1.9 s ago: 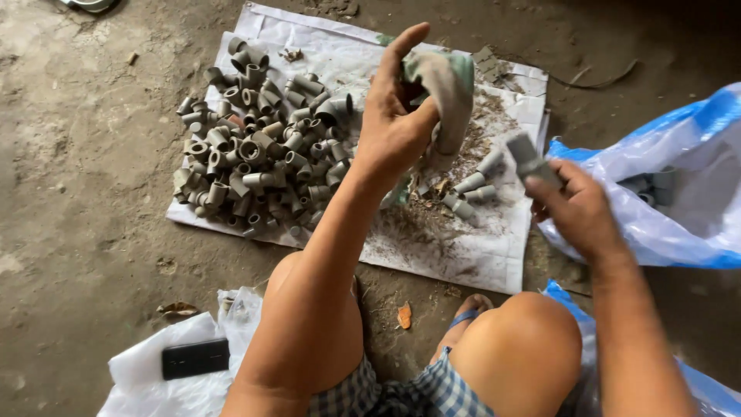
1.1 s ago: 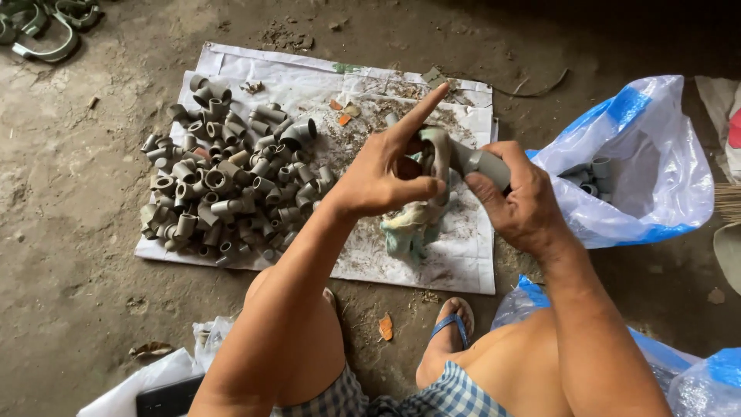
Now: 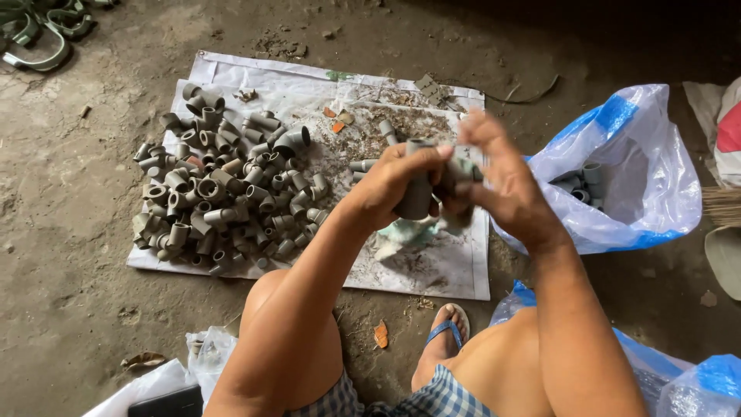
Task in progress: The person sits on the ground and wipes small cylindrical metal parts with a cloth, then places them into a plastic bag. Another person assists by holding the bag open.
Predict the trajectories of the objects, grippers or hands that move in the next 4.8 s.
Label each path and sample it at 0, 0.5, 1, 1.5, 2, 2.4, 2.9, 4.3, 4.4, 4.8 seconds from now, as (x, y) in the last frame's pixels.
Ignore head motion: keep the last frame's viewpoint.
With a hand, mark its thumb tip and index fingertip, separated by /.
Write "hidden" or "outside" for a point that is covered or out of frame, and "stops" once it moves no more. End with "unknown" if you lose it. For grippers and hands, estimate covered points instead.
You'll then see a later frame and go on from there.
green cloth rag: (428, 218) (437, 187) (391, 156) (421, 180) (436, 155) (412, 232) (428, 235) (482, 205) (477, 205) (457, 201)
grey pipe reducer fitting: (417, 180) (398, 151) (396, 146) (394, 142) (392, 138) (390, 149) (446, 153) (433, 173) (439, 173) (417, 152)
left hand: (446, 146)/(436, 178) (418, 107)/(420, 112) (371, 102)/(395, 101) (430, 129)/(427, 89) (354, 101)/(399, 97) (417, 118)/(431, 112) (441, 171)/(436, 141) (465, 181)/(458, 165) (471, 187)/(470, 156) (455, 168)/(444, 167)
right hand: (455, 182)/(469, 124) (478, 126)/(458, 145) (395, 183)/(392, 179) (438, 162)/(422, 158) (473, 142)/(457, 163) (427, 163)/(429, 197) (459, 173)/(469, 111) (542, 147)/(521, 155) (529, 150)/(509, 158) (494, 179)/(489, 173)

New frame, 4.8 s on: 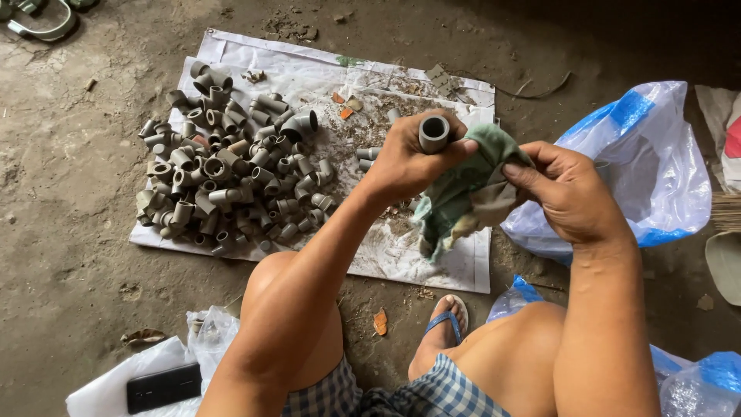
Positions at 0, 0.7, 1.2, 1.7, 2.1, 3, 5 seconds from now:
green cloth rag: (469, 185) (458, 193) (467, 196) (473, 183) (431, 225) (444, 211) hidden
grey pipe reducer fitting: (434, 132) (422, 123) (436, 149) (399, 122) (433, 145) (433, 146) hidden
left hand: (472, 149)/(460, 149) (461, 139)/(437, 144) (463, 168)/(442, 167) (393, 78)/(434, 106) (447, 106)/(480, 121) (478, 136)/(464, 88) (384, 188)/(371, 182)
right hand: (508, 165)/(503, 159) (510, 154)/(500, 180) (483, 190)/(491, 137) (529, 135)/(501, 156) (437, 189)/(436, 195) (469, 152)/(444, 175) unknown

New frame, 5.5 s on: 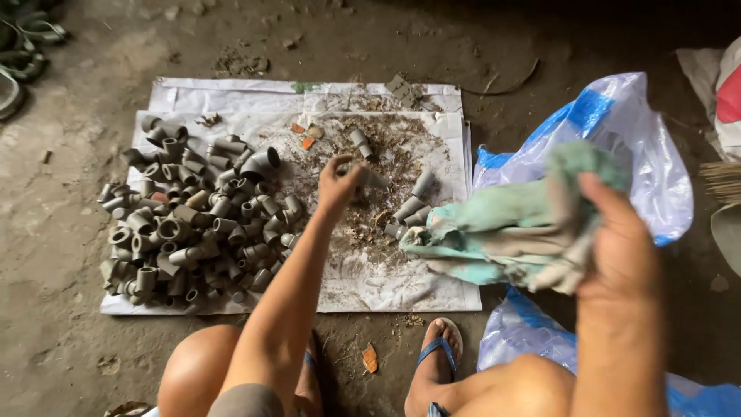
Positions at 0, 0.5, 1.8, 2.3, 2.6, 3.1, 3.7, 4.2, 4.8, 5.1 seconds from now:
green cloth rag: (521, 226) (414, 224) (362, 259) (325, 290) (314, 284) (395, 243) (415, 227) (351, 267) (377, 252) (373, 261)
grey pipe reducer fitting: (364, 176) (374, 188) (347, 227) (358, 224) (350, 210) (346, 202) (327, 188) (365, 215) (373, 212) (370, 222)
left hand: (368, 169)/(356, 162) (382, 155)/(384, 175) (333, 183)/(367, 199) (340, 181)/(340, 219) (324, 173)/(333, 208) (323, 166)/(333, 200) (315, 156)/(330, 177) (342, 182)/(355, 214) (357, 202)/(365, 223) (372, 246)/(356, 227)
right hand: (583, 172)/(575, 162) (417, 190)/(414, 168) (350, 231)/(374, 215) (348, 238)/(346, 255) (335, 227)/(346, 226) (397, 204)/(406, 195) (453, 189)/(431, 201) (358, 238)/(373, 244) (375, 223)/(382, 195) (393, 233)/(395, 179)

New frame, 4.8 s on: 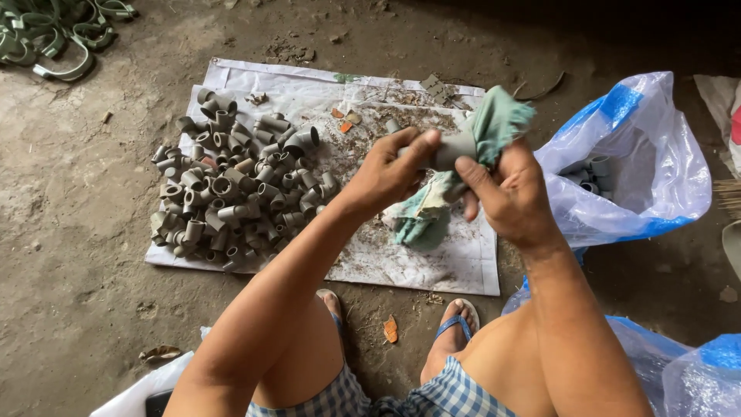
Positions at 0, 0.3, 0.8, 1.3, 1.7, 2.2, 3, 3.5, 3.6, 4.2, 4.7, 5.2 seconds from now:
green cloth rag: (446, 185) (434, 202) (436, 197) (436, 193) (463, 180) (443, 228) (462, 204) (439, 219) (443, 218) (460, 228) (507, 205) (489, 195)
grey pipe reducer fitting: (446, 151) (439, 162) (450, 148) (444, 152) (437, 154) (446, 166) (415, 111) (453, 126) (452, 119) (416, 98) (518, 175) (707, 283)
left hand: (436, 138)/(433, 164) (445, 176)/(432, 160) (430, 145)/(436, 149) (438, 156)/(441, 141) (435, 176)/(436, 122) (459, 192)/(464, 127) (426, 114)/(433, 104) (472, 127)/(454, 114) (474, 121)/(454, 108) (431, 109)/(398, 93) (513, 196)/(497, 177) (674, 291)/(719, 256)
right hand: (448, 158)/(454, 137) (456, 176)/(460, 131) (443, 161)/(470, 115) (445, 150)/(462, 133) (507, 120)/(513, 111) (455, 139)/(472, 161) (484, 144)/(466, 131) (446, 151)/(433, 134) (449, 151)/(443, 120) (489, 169)/(477, 154) (573, 135)/(557, 112) (509, 162)/(497, 150)

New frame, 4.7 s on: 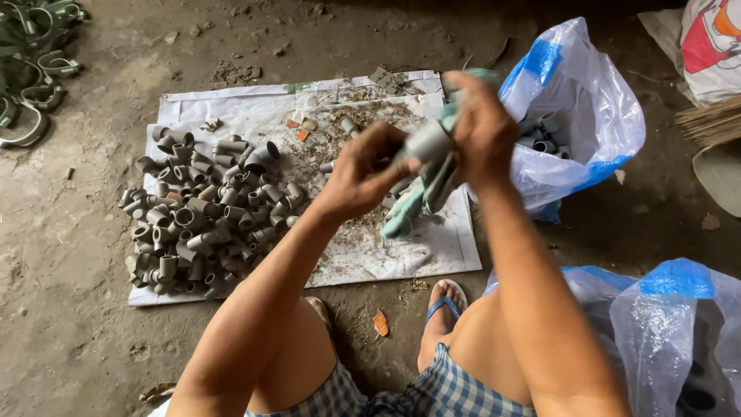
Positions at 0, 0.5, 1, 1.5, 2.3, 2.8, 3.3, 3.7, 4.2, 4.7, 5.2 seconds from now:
green cloth rag: (431, 180) (432, 173) (452, 195) (499, 170) (439, 153) (363, 144) (303, 99) (297, 118) (335, 135) (354, 192) (362, 212)
grey pipe reducer fitting: (421, 148) (609, 216) hidden hidden hidden hidden hidden hidden hidden hidden hidden
grey pipe reducer fitting: hidden hidden hidden (398, 215) (362, 115) (325, 119) (273, 126) (279, 118) (270, 129) (364, 92) (333, 134)
left hand: (416, 169)/(407, 154) (583, 230)/(613, 187) (521, 79)/(527, 58) (401, 209)/(414, 194) (348, 90)/(372, 105) (334, 99)/(362, 114) (286, 82)/(299, 105) (242, 80)/(295, 118) (236, 73)/(284, 98) (345, 132)/(358, 94) (338, 100)/(352, 110)
right hand: (474, 98)/(453, 80) (443, 137)/(430, 127) (491, 124)/(491, 96) (541, 115)/(562, 70) (481, 77)/(486, 47) (386, 82)/(391, 90) (294, 119)/(292, 96) (318, 112)/(308, 92) (391, 78)/(372, 57) (398, 65)/(382, 70) (360, 92)/(358, 118)

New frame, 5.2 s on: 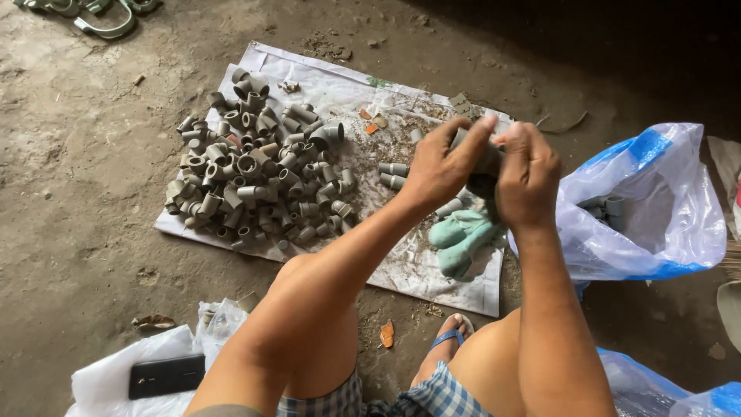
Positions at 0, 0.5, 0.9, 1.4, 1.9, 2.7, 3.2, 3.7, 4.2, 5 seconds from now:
green cloth rag: (465, 232) (466, 174) (468, 164) (460, 249) (542, 184) (499, 214) (483, 184) (498, 190) (473, 209) (531, 194)
grey pipe reducer fitting: (477, 151) (470, 146) (475, 153) (461, 135) (446, 115) (451, 156) (433, 138) (441, 128) (441, 145) (452, 122)
left hand: (499, 123)/(492, 134) (455, 118)/(460, 144) (476, 140)/(473, 157) (468, 136)/(472, 151) (426, 101)/(434, 124) (456, 117)/(463, 136) (436, 98)/(443, 122) (433, 102)/(438, 120) (436, 119)/(434, 140) (473, 127)/(460, 118)
right hand: (520, 123)/(497, 143) (511, 140)/(533, 105) (495, 135)/(495, 121) (474, 162)/(474, 149) (642, 155)/(622, 148) (545, 171)/(542, 114) (491, 185)/(487, 150) (552, 149)/(510, 132) (450, 196)/(465, 189) (571, 146)/(575, 139)

